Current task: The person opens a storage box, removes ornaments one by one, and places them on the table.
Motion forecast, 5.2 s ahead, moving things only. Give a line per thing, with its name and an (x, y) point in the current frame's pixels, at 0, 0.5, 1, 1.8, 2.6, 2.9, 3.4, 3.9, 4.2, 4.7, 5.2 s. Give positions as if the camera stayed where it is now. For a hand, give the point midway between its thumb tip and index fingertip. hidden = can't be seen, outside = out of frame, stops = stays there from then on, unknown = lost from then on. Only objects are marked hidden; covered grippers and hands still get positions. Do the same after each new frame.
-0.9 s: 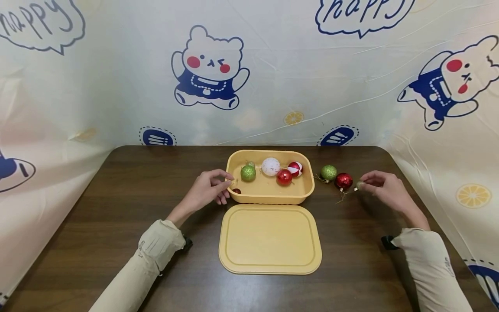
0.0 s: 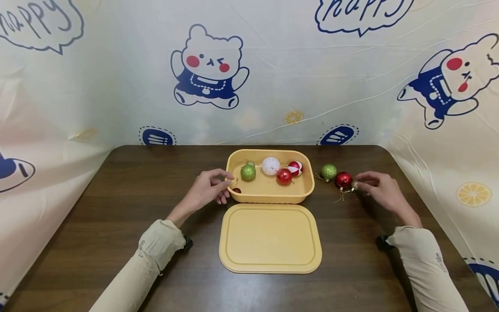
right hand: (350, 182) (354, 174) (340, 170) (303, 171) (275, 174) (265, 175) (240, 182) (226, 186) (225, 189) (227, 192) (230, 191)

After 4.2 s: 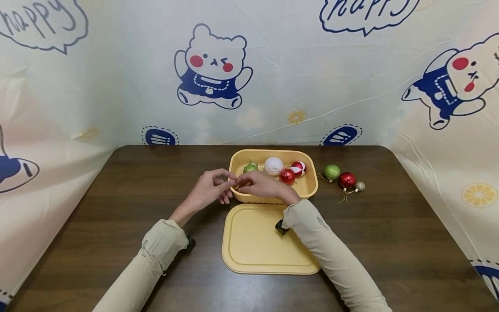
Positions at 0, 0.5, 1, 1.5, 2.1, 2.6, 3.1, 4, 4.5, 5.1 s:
small dark red ornament: (240, 190) (240, 190) (241, 190) (241, 189) (244, 185) (255, 182) (267, 181) (304, 179) (326, 177) (351, 175)
right hand: (228, 189) (230, 192) (233, 191) (231, 192) (233, 184) (243, 182) (256, 181) (297, 176) (318, 176) (344, 172)

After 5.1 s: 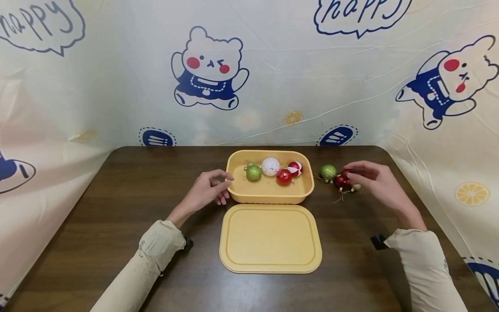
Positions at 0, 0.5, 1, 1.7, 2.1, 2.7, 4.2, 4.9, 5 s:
small dark red ornament: (346, 174) (363, 180) (368, 188) stops
right hand: (339, 172) (358, 175) (365, 185) (359, 185) (356, 183) (360, 178) (313, 163) (286, 164) (283, 165)

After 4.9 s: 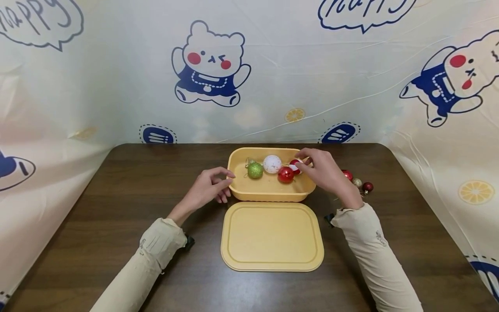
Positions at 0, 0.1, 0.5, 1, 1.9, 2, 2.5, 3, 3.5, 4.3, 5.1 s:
shiny red ornament: (285, 175) (285, 175) (285, 175) (285, 175) (286, 173) (288, 171) (293, 164) (292, 162) (295, 160) (298, 165) (308, 168)
right hand: (288, 162) (285, 163) (279, 167) (276, 174) (275, 173) (277, 170) (284, 159) (282, 161) (283, 159) (290, 164) (301, 168)

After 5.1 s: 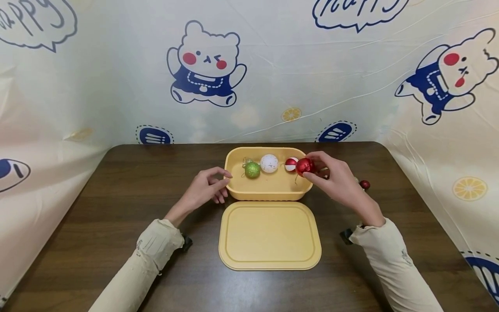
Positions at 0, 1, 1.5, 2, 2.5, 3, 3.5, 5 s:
shiny red ornament: (305, 167) (329, 168) (343, 169) (348, 170) (332, 184) (329, 187) stops
right hand: (298, 167) (322, 166) (336, 166) (343, 166) (326, 180) (323, 184) (320, 186) (328, 184)

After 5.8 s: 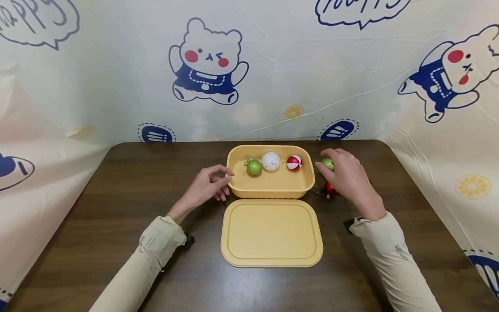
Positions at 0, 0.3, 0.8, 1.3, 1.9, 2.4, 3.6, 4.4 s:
right hand: (312, 160) (302, 157) (292, 157) (283, 162) (282, 165) (282, 166) (286, 164) (289, 163)

